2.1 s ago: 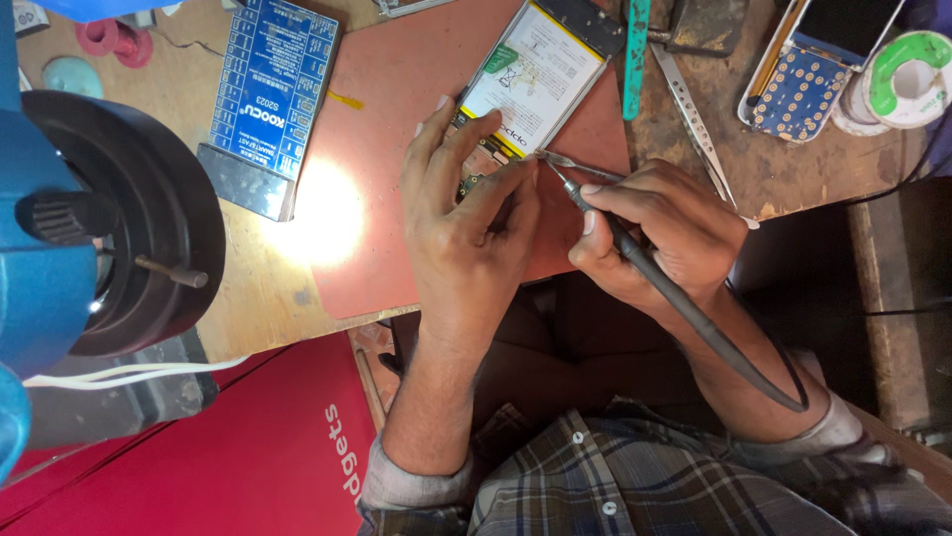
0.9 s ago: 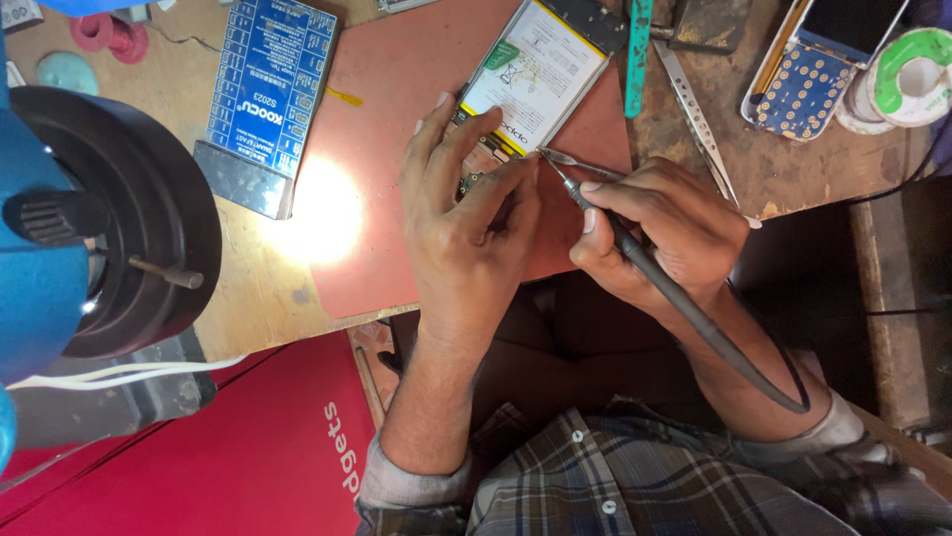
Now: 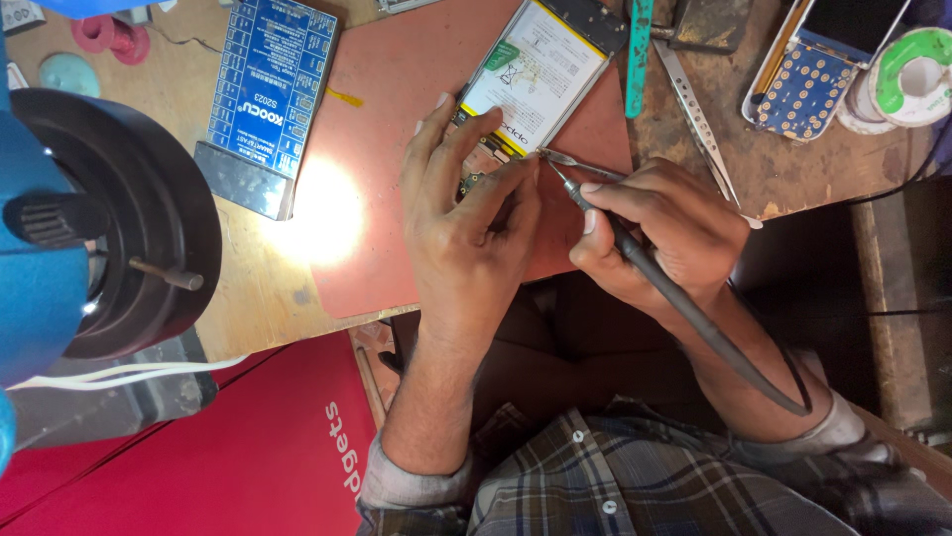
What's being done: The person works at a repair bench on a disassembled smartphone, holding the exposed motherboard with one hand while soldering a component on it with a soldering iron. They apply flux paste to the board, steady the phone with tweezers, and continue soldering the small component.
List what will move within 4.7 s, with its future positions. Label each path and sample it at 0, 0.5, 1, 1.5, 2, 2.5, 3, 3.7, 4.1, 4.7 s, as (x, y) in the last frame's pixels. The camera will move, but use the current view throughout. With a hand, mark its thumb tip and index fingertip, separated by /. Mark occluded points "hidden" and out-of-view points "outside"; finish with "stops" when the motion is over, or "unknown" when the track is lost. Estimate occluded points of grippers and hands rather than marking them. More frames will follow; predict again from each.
left hand: (523, 171)/(518, 155) (524, 172)/(518, 157) (524, 169)/(516, 155) (525, 168)/(518, 155) (519, 174)/(511, 145) (525, 143)/(486, 73) (527, 150)/(491, 69) stops

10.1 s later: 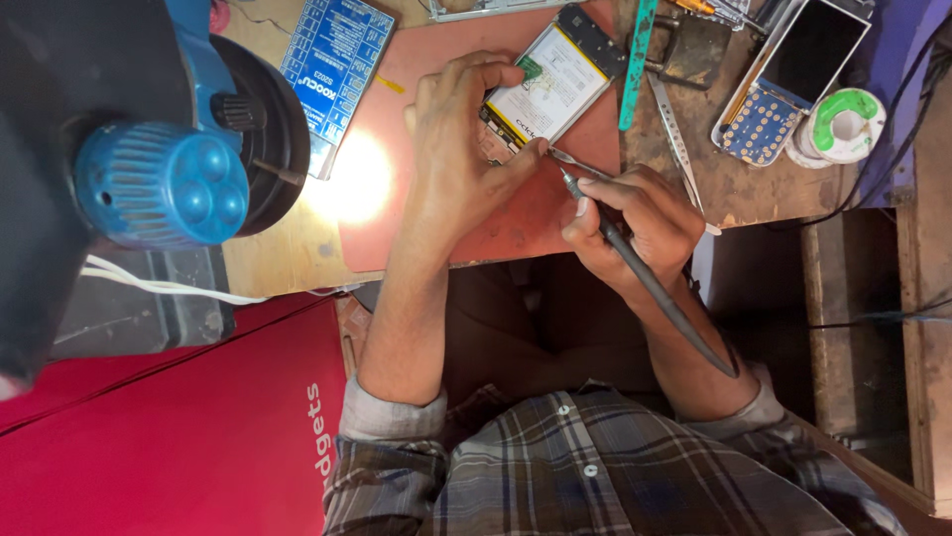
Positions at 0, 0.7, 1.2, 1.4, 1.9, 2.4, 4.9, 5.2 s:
black-handled soldering iron: (622, 246) (624, 247) (620, 247) (619, 246) (713, 226) (756, 228) (766, 58) (786, 209)
left hand: (536, 146)/(512, 73) (536, 146)/(508, 71) (536, 147)/(508, 70) (536, 146)/(507, 72) (532, 146)/(503, 73) (523, 126)/(496, 77) (476, 178)/(487, 160) (523, 198)/(518, 161)
right hand: (580, 193)/(590, 181) (580, 193)/(592, 181) (579, 195)/(588, 180) (578, 192)/(588, 180) (694, 156)/(689, 125) (736, 160)/(725, 129) (735, 60)/(759, 20) (703, 195)/(742, 164)

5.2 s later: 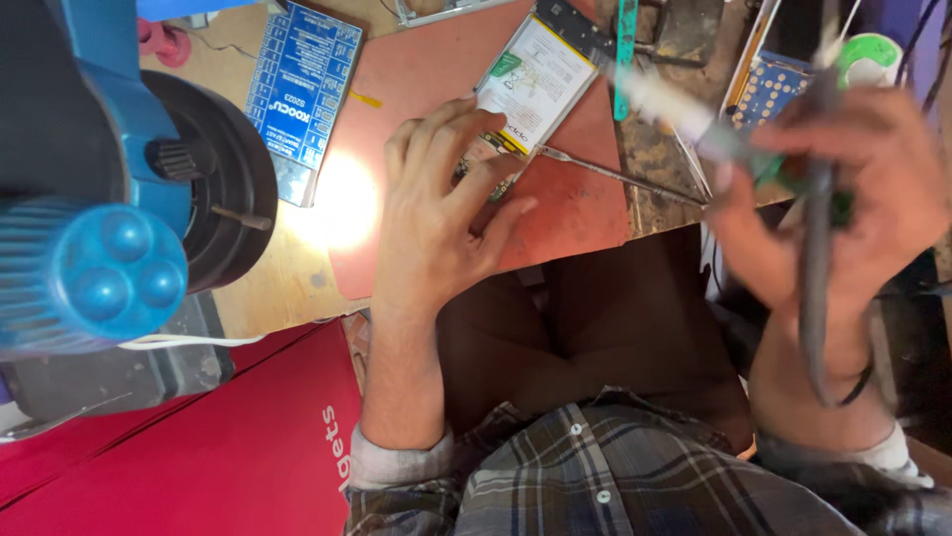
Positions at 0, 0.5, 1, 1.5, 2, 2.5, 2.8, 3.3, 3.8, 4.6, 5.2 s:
black-handled soldering iron: (820, 186) (757, 228) (753, 230) (749, 234) (794, 137) (865, 254) (946, 309) (946, 299) (951, 301) (685, 251) (641, 234)
white and green flux paste syringe: (707, 131) (655, 186) (652, 186) (649, 190) (782, 18) hidden hidden hidden hidden hidden hidden
left hand: (525, 202)/(516, 164) (514, 193)/(528, 160) (511, 194)/(534, 159) (509, 197)/(532, 159) (512, 191)/(528, 158) (512, 188)/(530, 161) (513, 192)/(532, 159) (511, 192)/(533, 161) (511, 192)/(533, 161) (510, 184)/(532, 154) (506, 185)/(531, 147)
right hand: (722, 179)/(763, 141) (690, 199)/(723, 185) (688, 200)/(717, 181) (683, 201)/(712, 185) (764, 105)/(793, 75) (860, 217)/(899, 186) outside (950, 236)/(943, 232) outside/(948, 236) (626, 207)/(639, 190) (591, 191)/(598, 176)

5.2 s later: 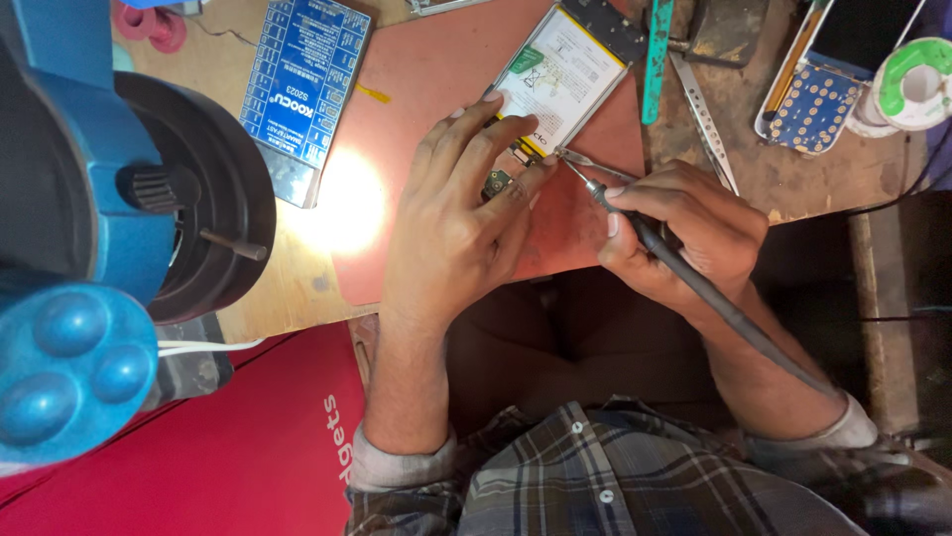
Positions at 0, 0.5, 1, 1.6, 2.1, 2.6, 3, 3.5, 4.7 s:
left hand: (523, 198)/(553, 160) (524, 197)/(554, 159) (522, 200)/(553, 159) (523, 195)/(552, 158) (523, 195)/(552, 158) (524, 200)/(552, 157) (525, 202)/(550, 158) (525, 202)/(550, 159) (543, 150)/(506, 91)

